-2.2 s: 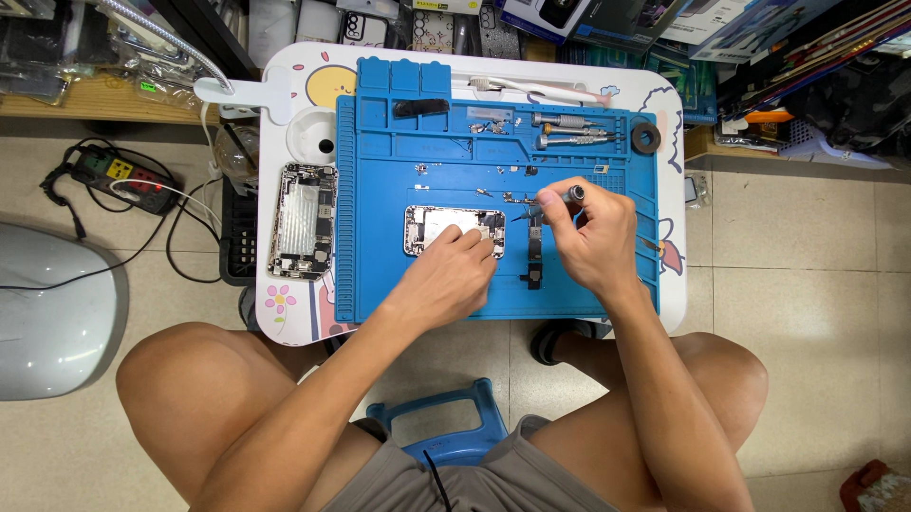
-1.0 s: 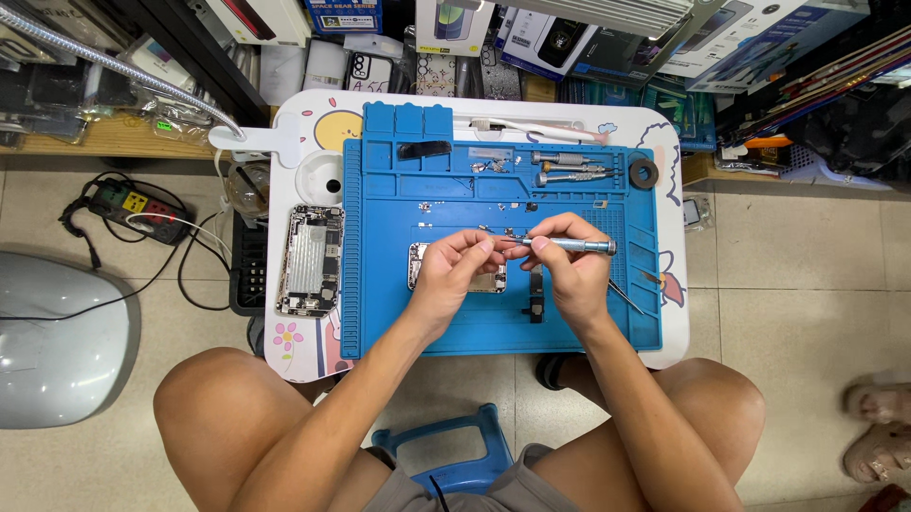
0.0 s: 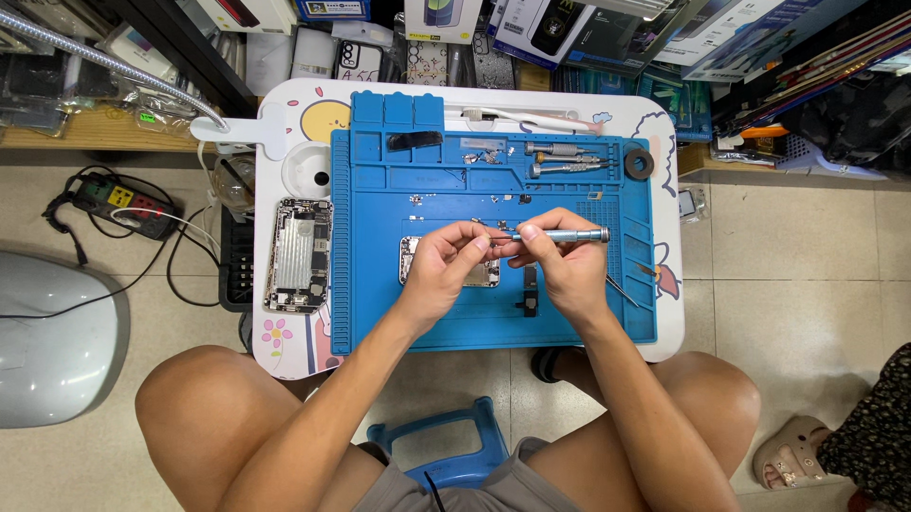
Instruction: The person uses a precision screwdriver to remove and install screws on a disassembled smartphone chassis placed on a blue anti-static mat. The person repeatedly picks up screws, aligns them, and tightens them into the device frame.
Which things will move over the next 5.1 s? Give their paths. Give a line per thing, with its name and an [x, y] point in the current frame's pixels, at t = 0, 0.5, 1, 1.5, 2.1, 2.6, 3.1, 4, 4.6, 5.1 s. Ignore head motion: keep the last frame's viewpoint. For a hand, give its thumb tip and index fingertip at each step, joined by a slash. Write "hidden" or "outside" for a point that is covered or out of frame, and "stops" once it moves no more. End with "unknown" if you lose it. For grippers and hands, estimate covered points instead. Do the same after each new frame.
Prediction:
light blue metal precision screwdriver: [555, 236] [556, 234] [556, 237] [555, 236] [555, 237] [554, 236] [554, 234] [556, 235] [543, 247] [529, 246]
left hand: [490, 235]/[498, 239] [487, 241]/[495, 232] [502, 248]/[500, 231] [499, 241]/[500, 229] [497, 242]/[499, 233] [494, 240]/[497, 234] [494, 245]/[496, 224] [496, 245]/[499, 234] [477, 287]/[479, 266] [480, 287]/[483, 265]
right hand: [520, 228]/[514, 231] [522, 222]/[514, 229] [524, 224]/[517, 230] [524, 224]/[518, 229] [523, 225]/[516, 230] [519, 226]/[515, 228] [524, 224]/[518, 231] [525, 223]/[519, 231] [517, 239]/[514, 246] [510, 242]/[509, 252]

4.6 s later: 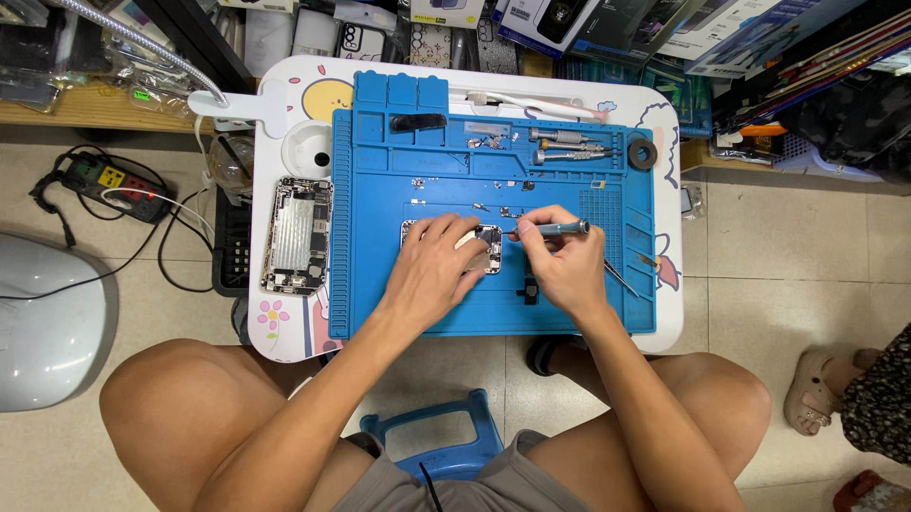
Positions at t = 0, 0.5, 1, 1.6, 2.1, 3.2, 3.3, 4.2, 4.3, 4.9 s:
light blue metal precision screwdriver: [548, 230] [533, 230] [528, 232] [525, 233] [520, 233] [509, 226] stops
right hand: [522, 222]/[518, 229] [514, 225]/[513, 237] [511, 230]/[509, 242] [507, 231]/[506, 242] [502, 235]/[504, 241] [504, 228]/[503, 226] [504, 222]/[505, 224] stops

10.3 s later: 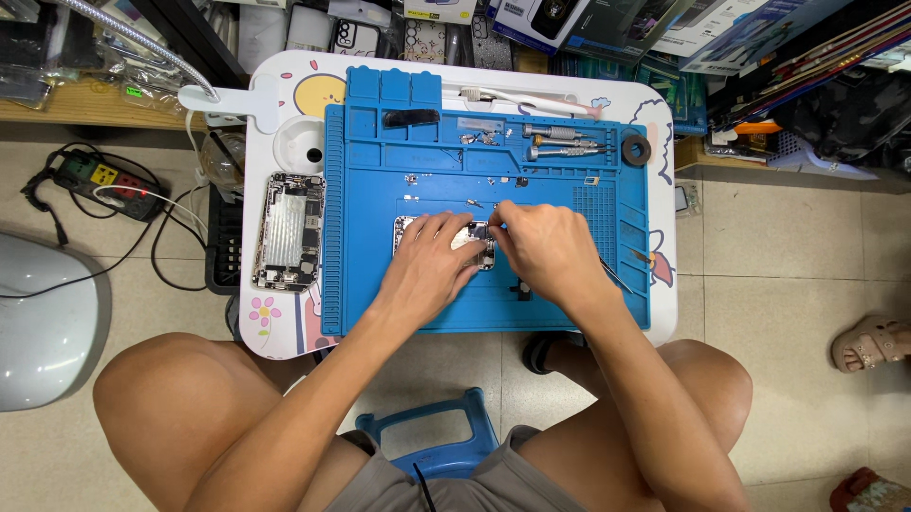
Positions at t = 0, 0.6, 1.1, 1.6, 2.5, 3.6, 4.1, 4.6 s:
light blue metal precision screwdriver: [498, 225] [498, 223] [499, 225] [507, 227] [521, 232] [546, 207] [550, 197] [582, 193]
left hand: [475, 268]/[480, 248] [474, 269]/[479, 249] [475, 268]/[477, 250] [474, 268]/[475, 249] [473, 269]/[480, 251] [445, 290]/[442, 296] [440, 290]/[446, 291] [483, 261]/[474, 270]
right hand: [504, 229]/[506, 231] [500, 225]/[501, 227] [503, 226]/[502, 228] [498, 219]/[501, 222] [510, 226]/[509, 219] [530, 202]/[540, 177] [537, 194]/[541, 188] [591, 176]/[575, 189]

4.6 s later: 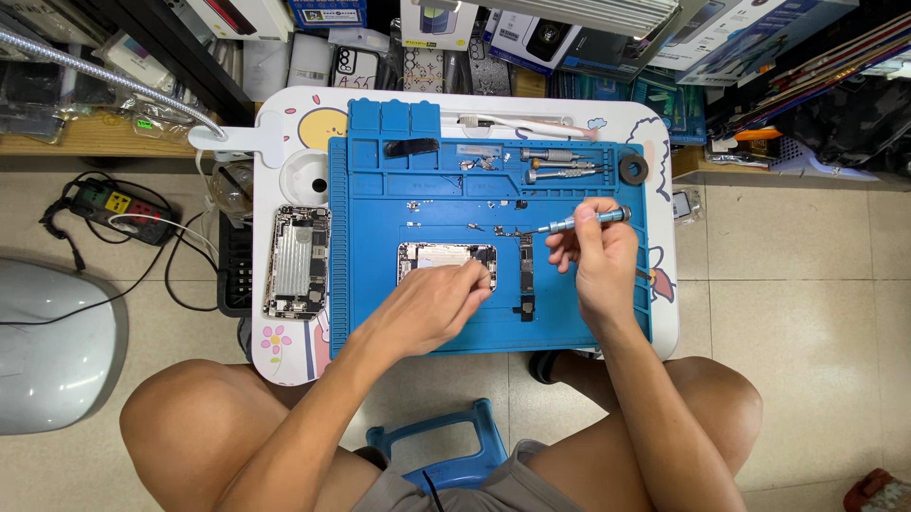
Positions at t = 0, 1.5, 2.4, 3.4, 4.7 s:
light blue metal precision screwdriver: [576, 222] [548, 244] [546, 248] [543, 263] [524, 270]
left hand: [482, 290]/[474, 298] [477, 241]/[487, 242] [478, 242]/[485, 242] [477, 292]/[485, 266] [478, 291]/[479, 275]
right hand: [585, 205]/[570, 217] [512, 245]/[518, 235] [509, 248]/[514, 241] [520, 264]/[525, 261] [504, 273]/[507, 273]

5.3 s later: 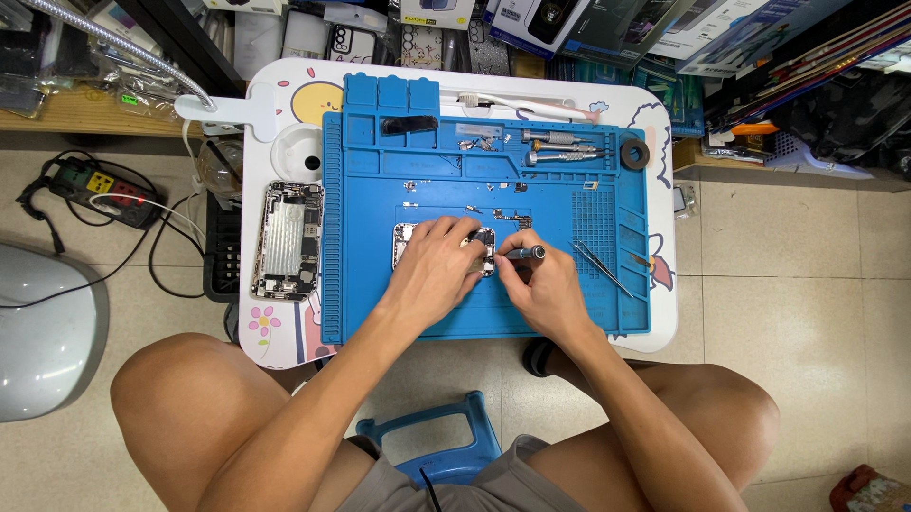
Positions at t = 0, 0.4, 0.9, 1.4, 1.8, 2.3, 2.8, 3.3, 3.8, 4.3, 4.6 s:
left hand: [475, 276]/[477, 258] [474, 277]/[478, 255] [483, 261]/[484, 253] [489, 256]/[484, 255] [486, 259]/[486, 254] [480, 288]/[485, 245] [480, 278]/[483, 253] stops
right hand: [500, 257]/[500, 256] [493, 250]/[496, 248] [498, 251]/[494, 248] [492, 252]/[494, 250] [496, 245]/[498, 235] [494, 244]/[504, 251] [494, 240]/[506, 248] [500, 242]/[505, 241] [494, 243]/[499, 241] stops

